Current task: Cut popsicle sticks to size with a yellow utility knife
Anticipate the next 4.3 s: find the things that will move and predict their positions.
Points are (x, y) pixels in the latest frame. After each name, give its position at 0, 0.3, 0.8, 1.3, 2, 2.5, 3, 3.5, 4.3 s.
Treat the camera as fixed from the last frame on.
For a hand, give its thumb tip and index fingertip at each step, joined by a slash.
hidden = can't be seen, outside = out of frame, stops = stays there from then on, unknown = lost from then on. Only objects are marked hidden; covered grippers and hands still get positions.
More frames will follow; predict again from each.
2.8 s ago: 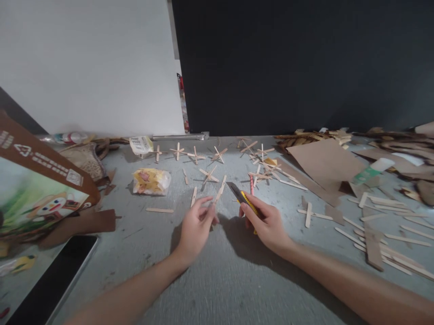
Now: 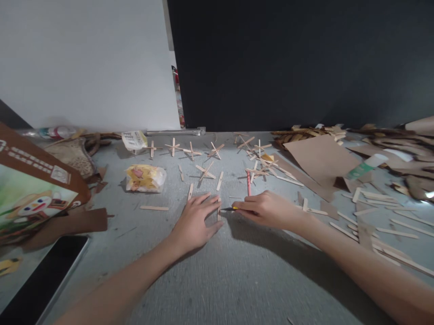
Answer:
yellow utility knife: (237, 209) (237, 209) (237, 208) (235, 212) (232, 220) (238, 218) (236, 215) (238, 217) (239, 218)
left hand: (222, 222)/(224, 205) (221, 222)/(225, 205) (220, 221)/(225, 205) (216, 217)/(225, 205) (213, 213)/(212, 224) (219, 216)/(218, 221) (220, 219)/(227, 209) (210, 214)/(218, 200) (198, 207)/(205, 195)
right hand: (239, 211)/(234, 210) (239, 210)/(233, 210) (238, 210)/(233, 209) (242, 216)/(237, 212) (251, 229)/(234, 216) (239, 222)/(244, 220) (245, 219)/(246, 221) (241, 221)/(244, 222) (237, 224)/(244, 229)

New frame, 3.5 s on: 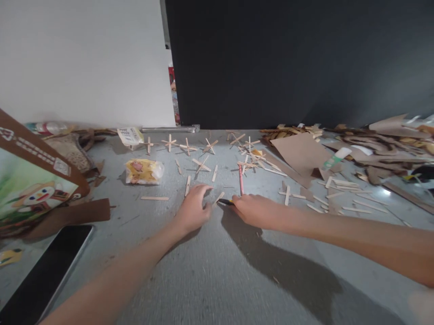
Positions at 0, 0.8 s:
left hand: (207, 203)/(214, 190) (195, 197)/(202, 186)

